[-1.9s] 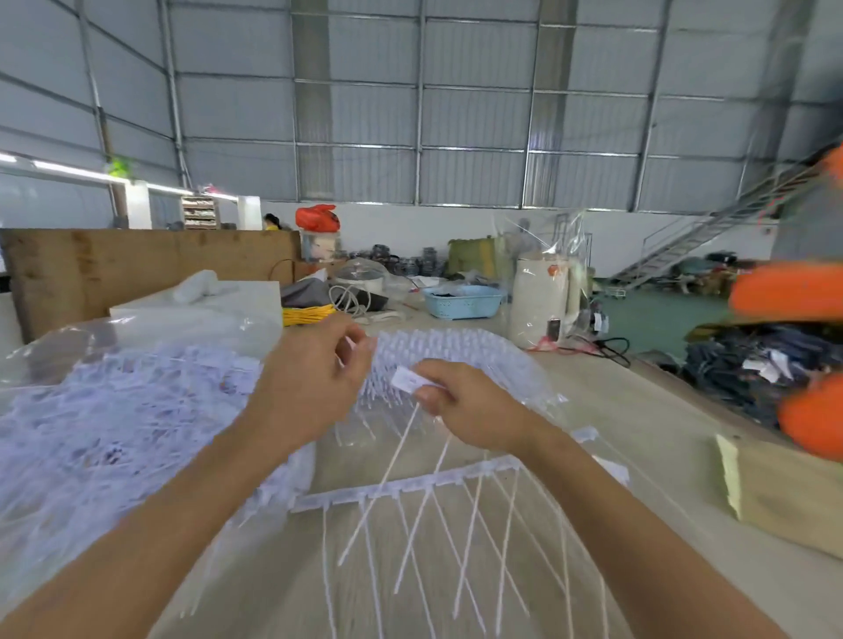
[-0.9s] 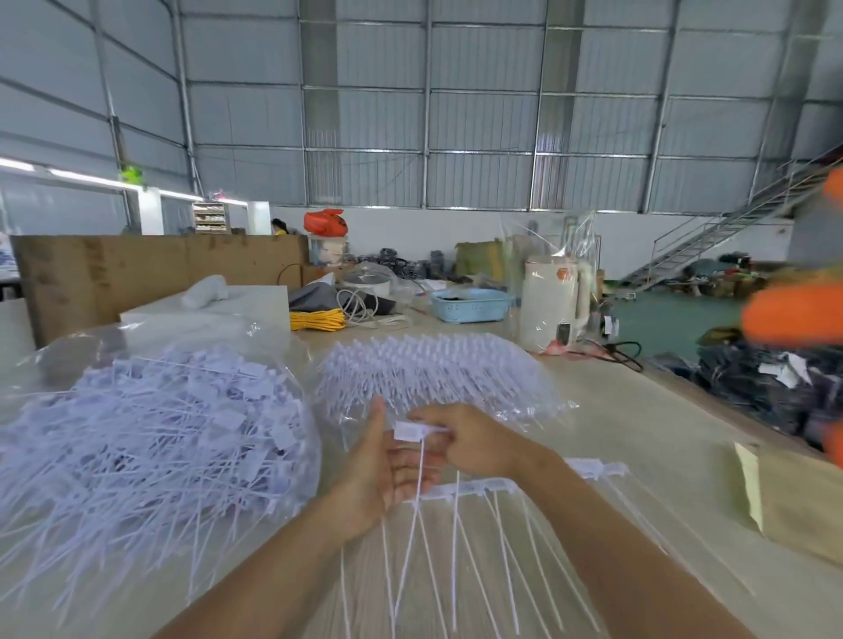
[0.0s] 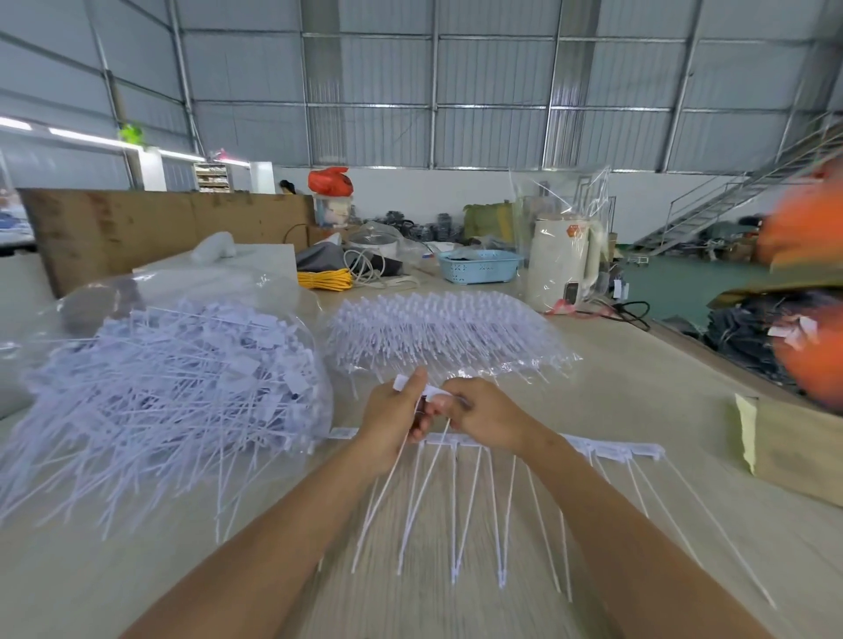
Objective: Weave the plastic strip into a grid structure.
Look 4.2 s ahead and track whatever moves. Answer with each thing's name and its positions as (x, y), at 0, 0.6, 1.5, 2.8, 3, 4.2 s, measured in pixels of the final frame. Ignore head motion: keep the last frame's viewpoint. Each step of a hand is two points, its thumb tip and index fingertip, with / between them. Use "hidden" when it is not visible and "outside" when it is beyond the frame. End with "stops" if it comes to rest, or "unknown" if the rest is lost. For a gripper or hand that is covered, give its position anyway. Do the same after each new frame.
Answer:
white plastic tie strip: (501, 422) (517, 396) (494, 402) (492, 414) (490, 415) (506, 401)
bunch of white plastic ties: hidden (382, 434) (394, 431) (398, 447) (395, 448) (382, 430)
left hand: (426, 365)/(431, 400) (429, 357)/(414, 391) (428, 353)/(439, 388) (418, 371)/(424, 390) (419, 371)/(423, 390) (397, 377)/(395, 393)
right hand: (431, 396)/(435, 413) (440, 387)/(452, 402) (425, 381)/(440, 404) (424, 387)/(434, 404) (425, 388)/(434, 410) (426, 385)/(435, 395)

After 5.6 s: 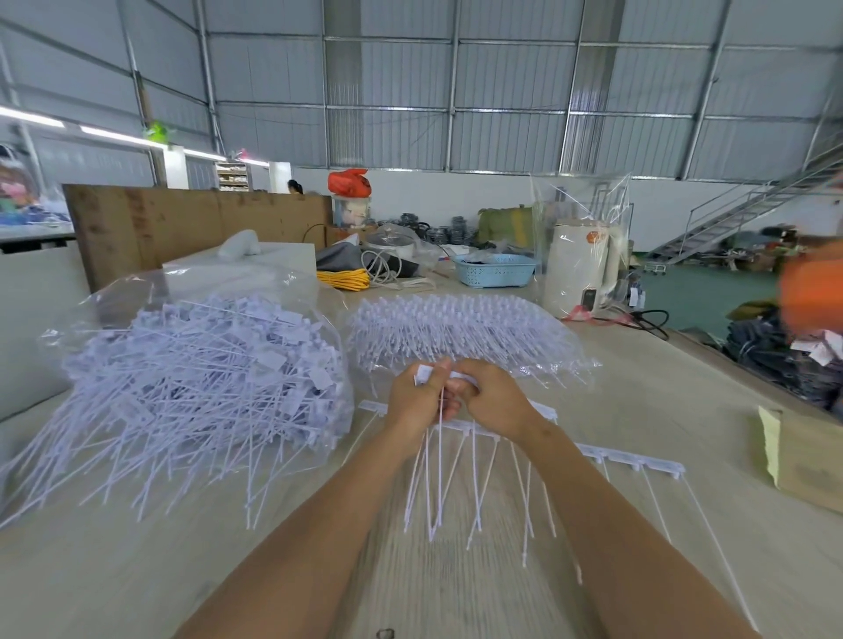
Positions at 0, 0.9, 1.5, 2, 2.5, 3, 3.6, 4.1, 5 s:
white plastic tie strip: (487, 393) (503, 387) (490, 379) (471, 380) (483, 384) (505, 373) (475, 377) (472, 383) (463, 372)
left hand: (448, 357)/(451, 378) (447, 377)/(443, 391) (443, 339)/(464, 365) (443, 356)/(445, 370) (445, 356)/(447, 375) (444, 355)/(445, 372) (451, 354)/(445, 370) (451, 359)/(448, 374) (453, 349)/(452, 365)
right hand: (451, 378)/(451, 381) (457, 394)/(448, 393) (447, 379)/(440, 348) (451, 380)/(466, 393) (452, 380)/(445, 383) (478, 366)/(470, 369) (442, 385)/(447, 345) (458, 384)/(455, 387) (452, 373)/(443, 377)

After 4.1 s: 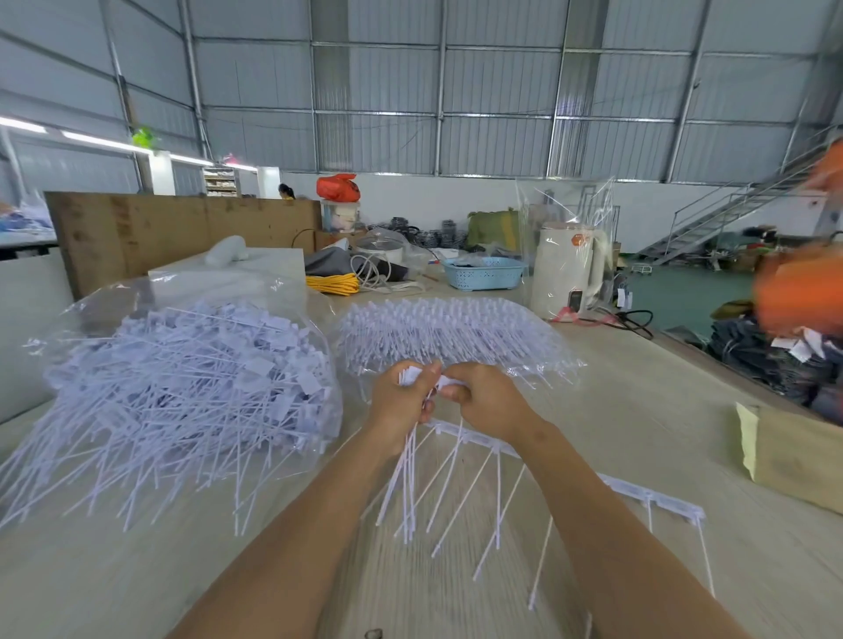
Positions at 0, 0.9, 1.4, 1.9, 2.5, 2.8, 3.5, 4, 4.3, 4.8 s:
white plastic tie strip: (458, 385) (449, 374) (461, 392) (445, 370) (456, 375) (455, 381) (489, 342) hidden hidden hidden
bunch of white plastic ties: (411, 435) (409, 427) (404, 437) (425, 428) (422, 433) (415, 439) (408, 421) (442, 426) (444, 423) (471, 386)
left hand: (438, 362)/(435, 377) (439, 351)/(439, 368) (419, 353)/(428, 389) (427, 347)/(445, 373) (441, 357)/(443, 372) (439, 363)/(438, 381) (412, 347)/(415, 366) (433, 326)/(462, 359) (432, 323)/(458, 363) (492, 344)/(495, 391)
right hand: (444, 386)/(442, 389) (438, 375)/(429, 379) (455, 384)/(445, 402) (437, 378)/(425, 350) (445, 380)/(443, 385) (448, 384)/(437, 382) (470, 339)/(466, 345) (421, 371)/(414, 353) (418, 393)/(418, 381) (466, 329)/(477, 337)

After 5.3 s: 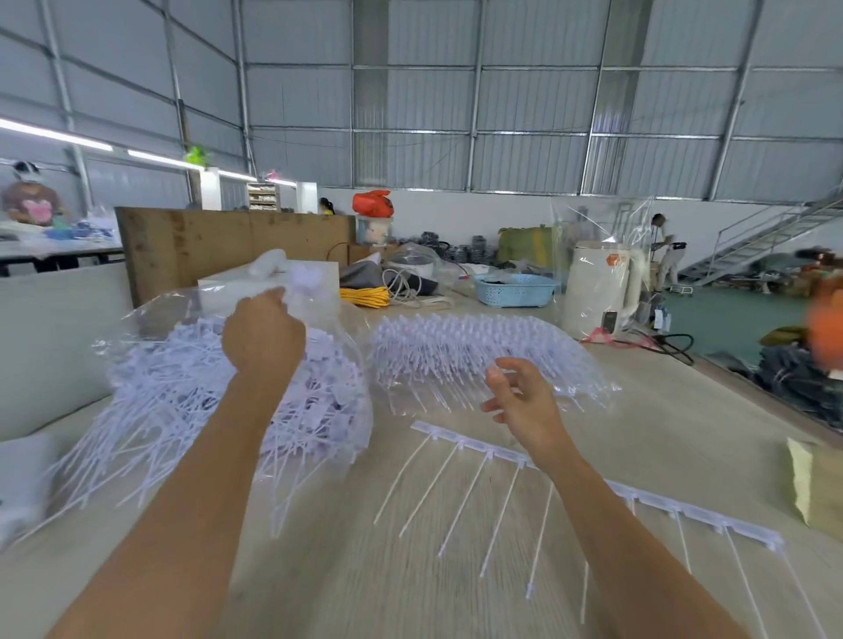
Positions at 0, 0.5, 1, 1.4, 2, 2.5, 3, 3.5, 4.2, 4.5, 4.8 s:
white plastic tie strip: (580, 478) (575, 476) (571, 473) (541, 432) (538, 418) (539, 379) (572, 437) (579, 477) (578, 448) (597, 444) (618, 442)
bunch of white plastic ties: hidden hidden hidden hidden hidden (402, 429) (432, 450) (416, 451) (413, 452) (411, 452) (406, 425)
left hand: (276, 309)/(276, 304) (334, 308)/(337, 280) (429, 410)/(411, 424) (431, 375)/(420, 391) (425, 376)/(428, 403) (437, 362)/(428, 383) (449, 369)/(463, 406) (447, 384)/(445, 409) (446, 380)/(439, 403) (465, 388)/(448, 408) (423, 356)/(427, 377)
right hand: (489, 365)/(491, 360) (491, 432)/(513, 446) (481, 440)/(481, 440) (440, 404)/(456, 417) (431, 399)/(431, 411) (451, 383)/(446, 388) (448, 394)/(444, 393) (443, 412)/(455, 427) (442, 411)/(458, 419) (460, 417)/(476, 430) (499, 376)/(498, 383)

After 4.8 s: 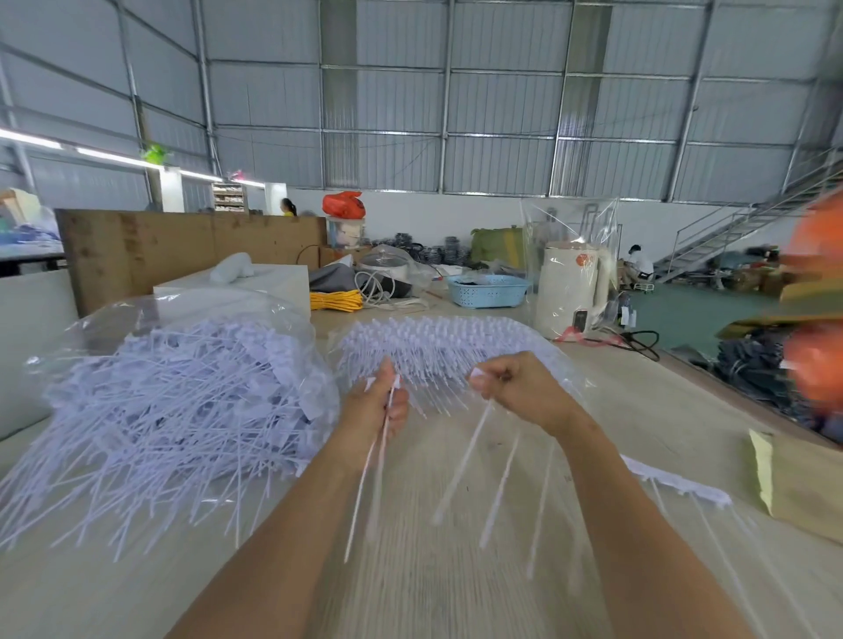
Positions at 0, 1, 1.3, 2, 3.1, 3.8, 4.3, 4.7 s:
white plastic tie strip: (593, 445) (548, 456) (547, 444) (546, 463) (532, 441) (526, 442) (541, 435) (558, 418)
bunch of white plastic ties: (378, 435) (400, 463) (392, 467) (400, 456) (409, 452) (401, 458) (400, 462) (395, 360)
left hand: (395, 362)/(399, 384) (429, 384)/(435, 403) (428, 392)/(430, 413) (420, 375)/(435, 411) (435, 375)/(446, 398) (429, 380)/(432, 407) (449, 401)/(439, 420) (454, 312)/(451, 347)
right hand: (473, 380)/(472, 387) (429, 410)/(432, 426) (430, 414)/(442, 429) (428, 402)/(446, 422) (433, 385)/(414, 387) (433, 405)/(451, 422) (450, 428)/(463, 440) (445, 392)/(457, 409)

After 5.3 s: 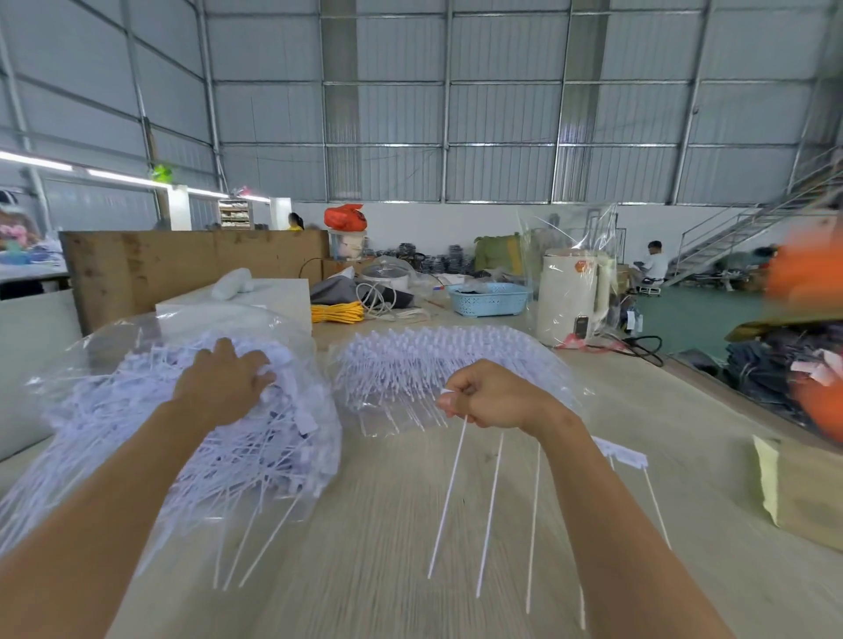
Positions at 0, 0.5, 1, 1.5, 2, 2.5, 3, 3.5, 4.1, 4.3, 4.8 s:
white plastic tie strip: (553, 431) (557, 430) (531, 437) (509, 458) (518, 438) (535, 432) (541, 424) (507, 448) (504, 429) (510, 430) (554, 408)
bunch of white plastic ties: hidden hidden hidden hidden hidden hidden (375, 458) (408, 467) (397, 464) (396, 472) (391, 448)
left hand: (265, 370)/(256, 360) (256, 366)/(224, 350) (451, 373)/(451, 402) (418, 402)/(432, 417) (426, 394)/(435, 419) (444, 421)/(441, 437) (415, 392)/(414, 414) (437, 384)/(449, 415) (428, 388)/(429, 417) (434, 407)/(427, 427) (410, 373)/(416, 392)
right hand: (437, 395)/(451, 414) (438, 391)/(447, 414) (436, 407)/(424, 375) (426, 428)/(437, 445) (436, 417)/(443, 432) (454, 444)/(460, 454) (454, 413)/(461, 424) (436, 427)/(422, 421) (428, 411)/(435, 423) (445, 421)/(451, 435) (492, 392)/(501, 408)

